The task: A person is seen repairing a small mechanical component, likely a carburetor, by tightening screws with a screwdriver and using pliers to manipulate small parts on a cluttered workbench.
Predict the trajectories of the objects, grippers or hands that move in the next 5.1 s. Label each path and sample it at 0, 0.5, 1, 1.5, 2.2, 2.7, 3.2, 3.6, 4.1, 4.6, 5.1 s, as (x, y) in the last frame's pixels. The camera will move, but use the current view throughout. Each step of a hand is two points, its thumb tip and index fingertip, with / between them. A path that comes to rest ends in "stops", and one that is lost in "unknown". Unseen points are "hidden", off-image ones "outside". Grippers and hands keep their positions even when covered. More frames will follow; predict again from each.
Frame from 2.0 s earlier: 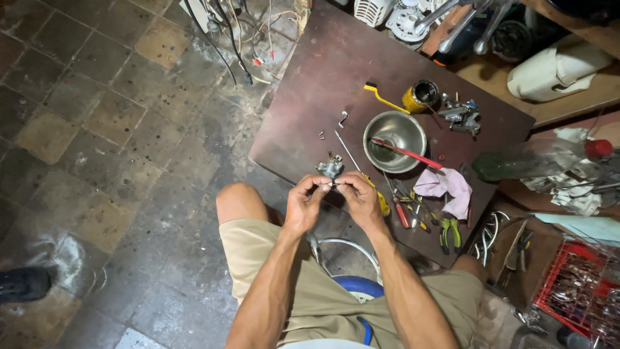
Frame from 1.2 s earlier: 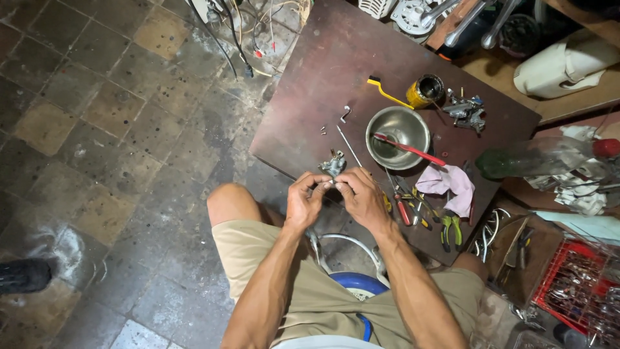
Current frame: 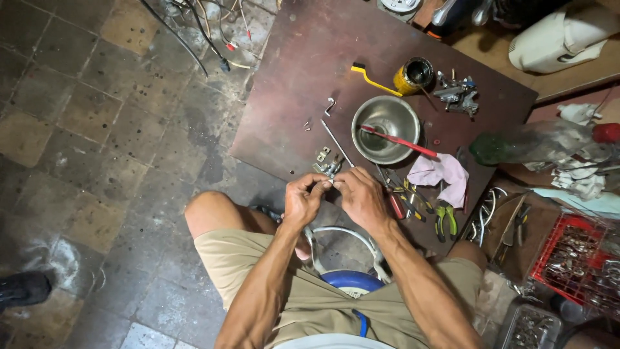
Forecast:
small metal valve assembly: (330, 171) (333, 167) (335, 173) (337, 175) (334, 175) (336, 177) (340, 175) (336, 177) (340, 186) (351, 204) (349, 213)
left hand: (331, 180)/(332, 179) (326, 175)/(330, 172) (330, 180)/(332, 182) (333, 177)/(336, 176) (330, 175)/(332, 174) (333, 174)/(337, 174) (338, 173)/(340, 175) (336, 175)/(342, 175) (323, 191)/(323, 199) (331, 194)/(339, 184) (341, 198)/(342, 196)
right hand: (335, 182)/(336, 182) (343, 178)/(342, 175) (339, 185)/(337, 185) (341, 184)/(340, 181) (338, 183)/(337, 181) (342, 184)/(338, 184) (344, 185)/(345, 182) (341, 182)/(338, 182) (348, 187)/(348, 184) (376, 207)/(375, 202) (365, 211)/(368, 202)

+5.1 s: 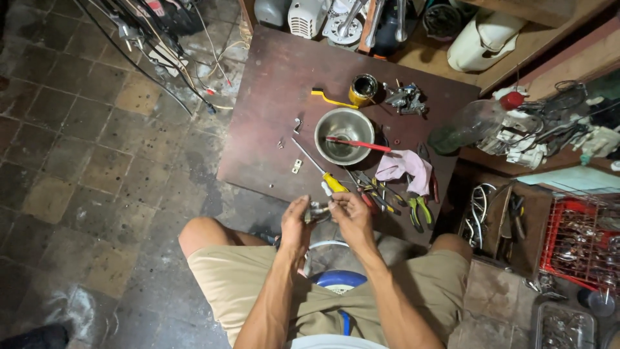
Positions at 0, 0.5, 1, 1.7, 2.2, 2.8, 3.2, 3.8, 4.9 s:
small metal valve assembly: (318, 209) (301, 202) (297, 199) (295, 202) (295, 196) (300, 198) (301, 198) (296, 195) (291, 187)
red-handled pliers: (432, 178) (432, 178) (432, 178) (432, 178) (432, 178) (432, 178) (432, 178) (432, 178) (351, 232)
left hand: (308, 197)/(311, 196) (306, 195)/(299, 194) (304, 191)/(299, 191) (298, 186)/(295, 191) (298, 177)/(297, 182) (303, 183)/(300, 185) (302, 181)/(300, 184) (301, 181)/(301, 183) (298, 179)/(292, 183)
right hand: (330, 205)/(333, 197) (308, 202)/(314, 194) (303, 202)/(307, 199) (306, 212)/(310, 205) (379, 207)/(384, 194) (427, 185)/(438, 179) (424, 189)/(435, 180) (414, 192)/(425, 184) (350, 246)/(351, 229)

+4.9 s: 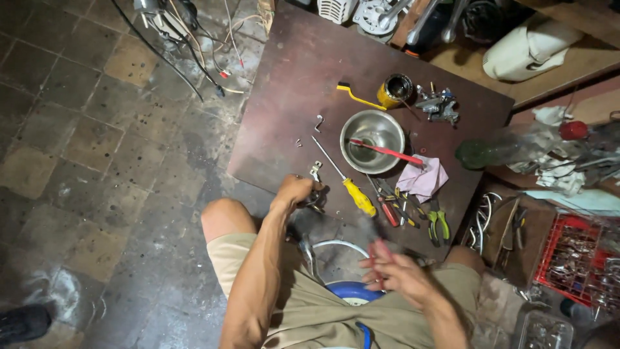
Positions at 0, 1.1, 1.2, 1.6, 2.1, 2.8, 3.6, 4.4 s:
small metal valve assembly: (315, 195) (317, 197) (321, 201) (313, 203) (322, 207) (321, 198) stops
red-handled pliers: (376, 249) (348, 207) (348, 200) (361, 193) (364, 185) (353, 179) (349, 177) (347, 177)
left hand: (323, 187)/(316, 190) (321, 180)/(317, 182) (323, 184)/(318, 187) (319, 190)/(311, 191) (317, 201)/(313, 198) (319, 190)/(317, 188) (318, 181)/(321, 183) (321, 183)/(324, 185)
right hand: (374, 265)/(373, 243) (320, 221)/(336, 209) (313, 215)/(336, 202) (325, 207)/(348, 195) (333, 198)/(348, 187) (325, 203)/(337, 186) (327, 204)/(336, 187) (331, 198)/(339, 183)

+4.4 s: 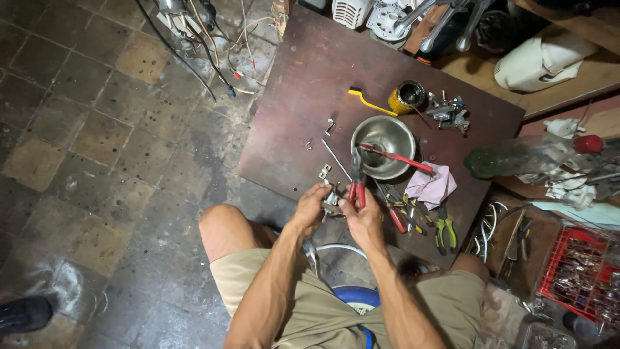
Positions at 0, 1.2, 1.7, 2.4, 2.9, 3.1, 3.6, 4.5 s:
red-handled pliers: (357, 181) (359, 191) (354, 190) (354, 250) (342, 253) (346, 255) (351, 256) (351, 256)
left hand: (330, 186)/(333, 188) (323, 186)/(326, 186) (325, 187)/(327, 192) (324, 185)/(323, 198) (323, 186)/(328, 197) (324, 189)/(331, 194) (325, 190)/(330, 189) (326, 188)/(323, 185)
right hand: (341, 202)/(349, 187) (330, 203)/(345, 196) (335, 208)/(345, 196) (350, 268)/(346, 256) (342, 274)/(340, 256) (341, 273)/(342, 259) (353, 286)/(347, 258) (351, 278)/(356, 251)

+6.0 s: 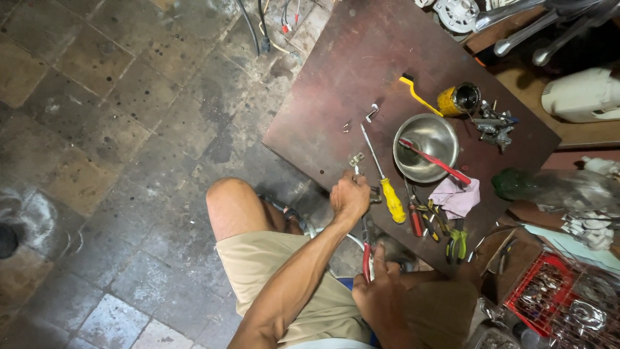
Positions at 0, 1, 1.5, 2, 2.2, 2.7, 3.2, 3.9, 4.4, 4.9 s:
right hand: (361, 279)/(381, 244) (373, 273)/(368, 249) (370, 275)/(378, 248) (365, 276)/(380, 247) (364, 277)/(380, 247) (362, 278)/(381, 246) (366, 277)/(379, 248) (364, 278)/(379, 248) (363, 286)/(359, 261) (363, 271)/(365, 248)

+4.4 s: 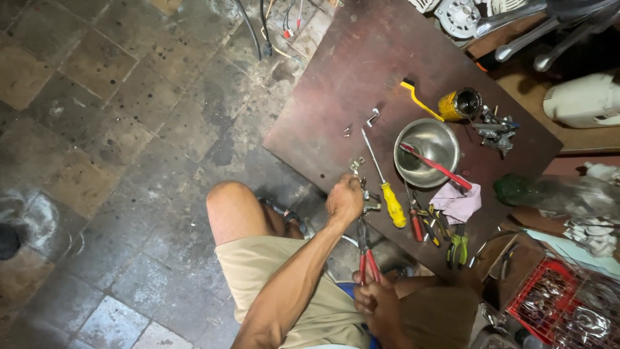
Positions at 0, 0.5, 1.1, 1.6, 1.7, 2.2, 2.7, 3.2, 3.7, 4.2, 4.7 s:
small metal valve assembly: (369, 200) (369, 199) (370, 199) (370, 197) (369, 198) (370, 197) (370, 197) (371, 197) (365, 197) (370, 216) (384, 230)
red-handled pliers: (367, 259) (369, 258) (369, 258) (368, 257) (369, 257) (368, 257) (367, 256) (370, 257) (370, 260) (473, 228) (459, 210)
left hand: (353, 179)/(356, 181) (351, 182)/(353, 181) (353, 181)/(354, 180) (352, 180)/(353, 183) (352, 180)/(354, 183) (352, 181)/(353, 181) (352, 180)/(354, 182) (353, 181)/(355, 181) (349, 176)/(357, 177) (361, 186)/(371, 199) (381, 190)/(401, 208)
right hand: (363, 291)/(360, 266) (364, 276)/(365, 253) (366, 282)/(379, 251) (364, 284)/(380, 250) (365, 285)/(380, 250) (365, 286)/(382, 248) (365, 283)/(383, 247) (367, 283)/(383, 248) (363, 293)/(358, 266) (457, 240)/(486, 228) (442, 225)/(461, 213)

